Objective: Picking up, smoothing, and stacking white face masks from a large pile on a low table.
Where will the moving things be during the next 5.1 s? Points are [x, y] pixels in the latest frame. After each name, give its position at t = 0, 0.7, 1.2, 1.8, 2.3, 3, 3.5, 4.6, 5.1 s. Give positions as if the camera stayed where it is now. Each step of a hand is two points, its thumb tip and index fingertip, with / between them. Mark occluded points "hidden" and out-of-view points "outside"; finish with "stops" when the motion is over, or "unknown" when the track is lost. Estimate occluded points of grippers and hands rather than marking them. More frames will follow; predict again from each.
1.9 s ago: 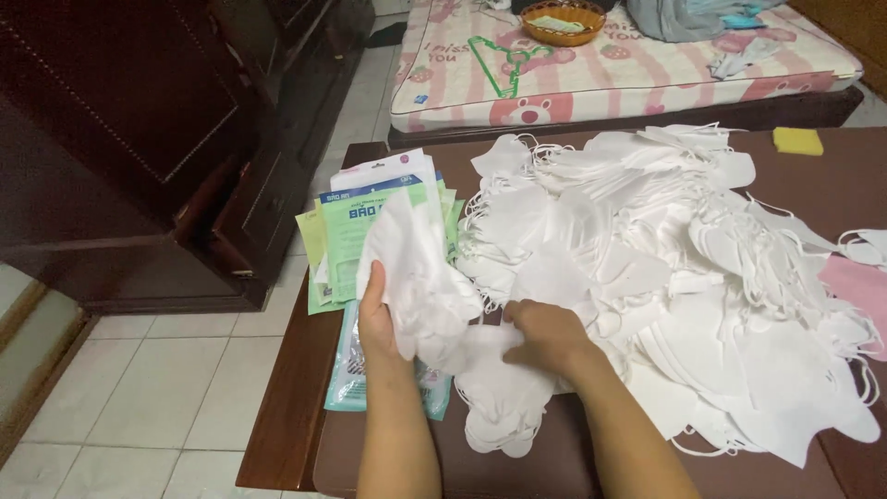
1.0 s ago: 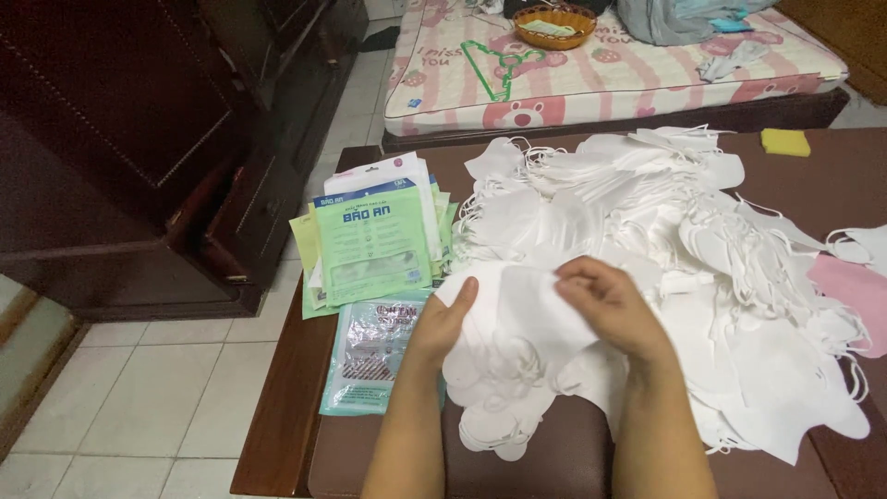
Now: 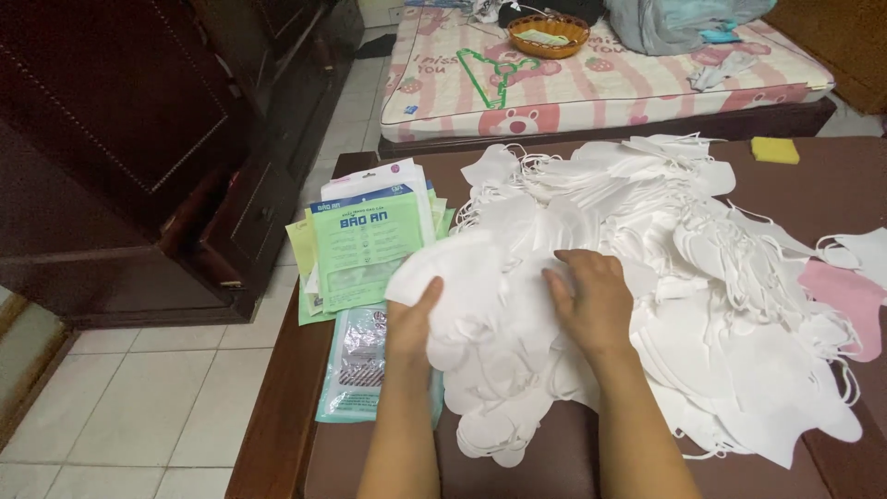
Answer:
stack of white face masks: [446, 291] [455, 285] [467, 274] [435, 276] [433, 275] [435, 274] [462, 283] [420, 270] [486, 314]
white face mask: [538, 294] [569, 247] [489, 290] hidden hidden hidden hidden hidden hidden
white face mask: hidden hidden hidden hidden hidden hidden hidden [519, 306] [494, 328]
left hand: [441, 269]/[416, 263] [435, 282]/[449, 275] [454, 285]/[448, 266] [414, 285]/[430, 282] [412, 286]/[428, 283] [413, 285]/[432, 284] [432, 287]/[449, 277] [402, 285]/[415, 271] [472, 301]/[474, 303]
right hand: [550, 276]/[558, 254] [606, 248]/[618, 243] [526, 271]/[530, 269] [542, 308]/[542, 296] [535, 322]/[533, 290] [543, 321]/[541, 304] [526, 303]/[533, 288] [550, 294]/[553, 281] [511, 297]/[518, 271]

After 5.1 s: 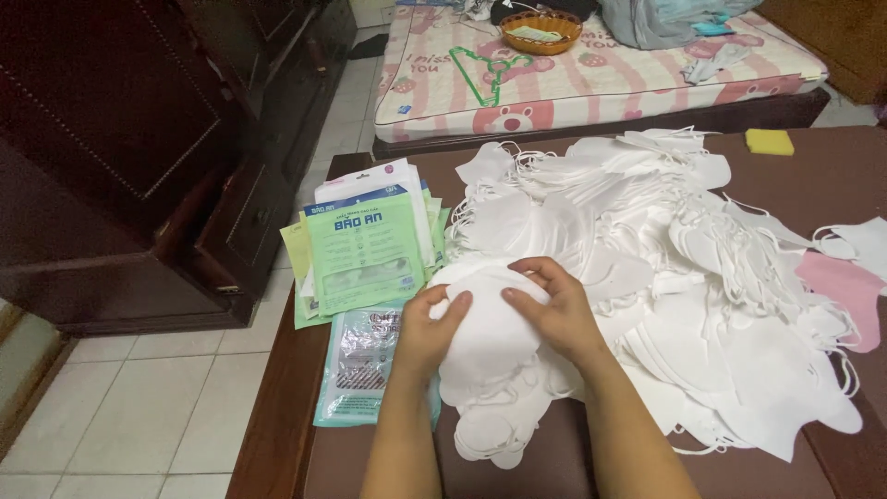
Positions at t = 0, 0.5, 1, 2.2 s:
stack of white face masks: [480, 312] [417, 282] [443, 290] [438, 293]
white face mask: hidden [493, 318] [534, 316] hidden
left hand: [465, 299]/[468, 301] [394, 281]/[372, 256] [418, 287]/[441, 279] [397, 275]/[403, 276]
right hand: [505, 294]/[511, 268] [515, 328]/[513, 286] [562, 283]/[556, 275] [522, 326]/[522, 299]

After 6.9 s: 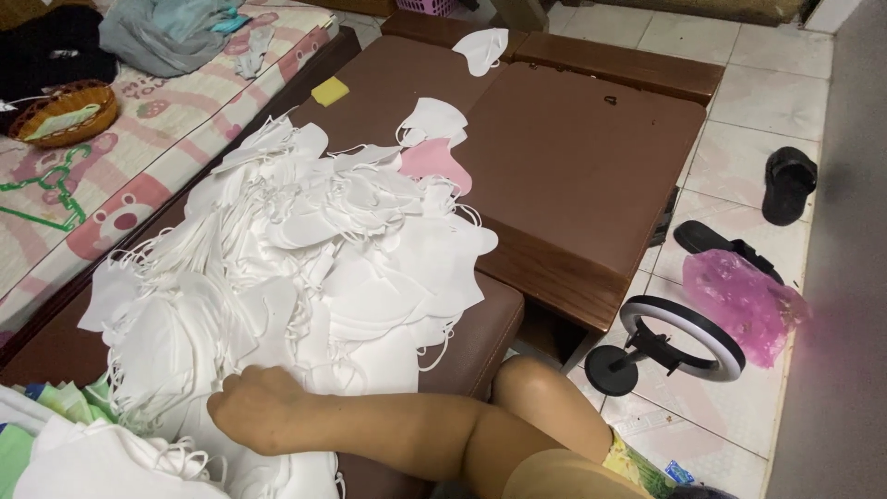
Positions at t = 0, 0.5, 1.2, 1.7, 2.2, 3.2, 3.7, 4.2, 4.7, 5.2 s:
stack of white face masks: hidden hidden outside [95, 497] [161, 468] outside outside [78, 496] [104, 487] [81, 498]
white face mask: hidden hidden hidden [258, 409] [257, 363] hidden hidden hidden hidden hidden
right hand: [241, 419]/[241, 412] [255, 415]/[253, 413] [235, 339]/[237, 333] [278, 390]/[261, 372] [255, 321]/[250, 307] [202, 395]/[203, 375] [229, 398]/[222, 386] [212, 374]/[207, 364] [221, 419]/[201, 382] [209, 405]/[208, 394]

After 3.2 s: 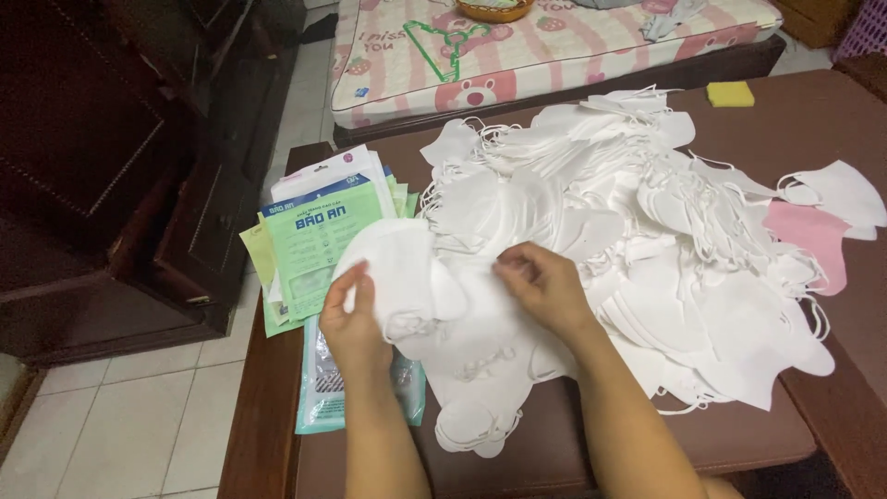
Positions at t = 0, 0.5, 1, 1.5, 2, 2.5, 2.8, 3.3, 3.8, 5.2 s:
stack of white face masks: [395, 274] [390, 272] [408, 274] [408, 279] [393, 274] [424, 289] [415, 273] [403, 278] [414, 294] [393, 286]
white face mask: hidden hidden hidden hidden [473, 314] [462, 294] [427, 278] hidden hidden hidden
white face mask: hidden hidden hidden hidden hidden hidden hidden [471, 299] [512, 257] hidden
left hand: [369, 283]/[354, 267] [358, 279]/[353, 266] [374, 278]/[398, 269] [375, 273]/[356, 250] [361, 271]/[355, 260] [406, 277]/[410, 265] [392, 268]/[373, 256] [374, 275]/[361, 240] [380, 284]/[392, 253] [363, 282]/[366, 261]
right hand: [496, 273]/[502, 260] [503, 289]/[502, 276] [520, 266]/[519, 255] [484, 297]/[486, 262] [486, 282]/[485, 273] [501, 261]/[500, 253] [483, 258]/[483, 247] [491, 303]/[491, 279] [551, 236]/[563, 225] [543, 263]/[542, 257]

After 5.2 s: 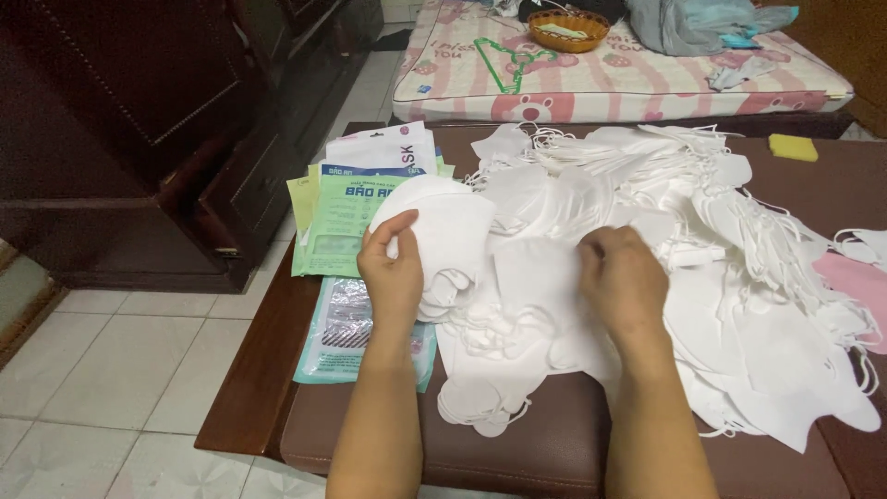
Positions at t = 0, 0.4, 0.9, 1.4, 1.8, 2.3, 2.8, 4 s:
stack of white face masks: [437, 243] [450, 251] [456, 263] [445, 245] [439, 244] [427, 239] [452, 248] [440, 251]
white face mask: [538, 277] [540, 230] [509, 259] hidden hidden hidden hidden hidden
white face mask: hidden hidden hidden hidden [515, 282] [550, 207] [457, 241] hidden
left hand: [408, 232]/[417, 212] [427, 216]/[443, 218] [413, 218]/[453, 222] [418, 227]/[398, 189] [415, 231]/[421, 210] [408, 223]/[415, 207] [426, 232]/[406, 201] [424, 222]/[431, 215]
right hand: [590, 253]/[588, 249] [593, 229]/[589, 232] [567, 243]/[564, 244] [533, 270]/[543, 237] [532, 285]/[544, 255] [588, 230]/[588, 225] [516, 265]/[523, 247] [554, 234]/[553, 235]

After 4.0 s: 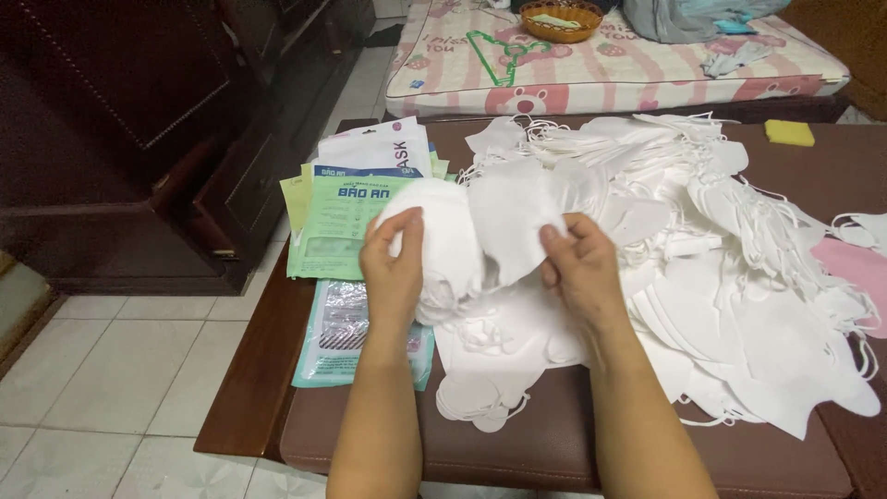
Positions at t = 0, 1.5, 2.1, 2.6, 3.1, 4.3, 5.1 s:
stack of white face masks: [432, 247] [433, 241] [463, 252] [434, 232] [474, 280] [438, 245] [480, 288]
white face mask: hidden [575, 194] [463, 238] hidden hidden hidden hidden
left hand: [415, 217]/[422, 210] [413, 233]/[431, 211] [424, 230]/[425, 225] [393, 217]/[395, 216] [450, 236]/[456, 242] [398, 221]/[398, 221] [475, 243]/[478, 245]
right hand: [547, 227]/[547, 228] [615, 213]/[615, 213] [536, 258]/[535, 251] [540, 262]/[542, 251] [552, 238]/[557, 228] [554, 244]/[556, 234] [551, 239]/[553, 228]

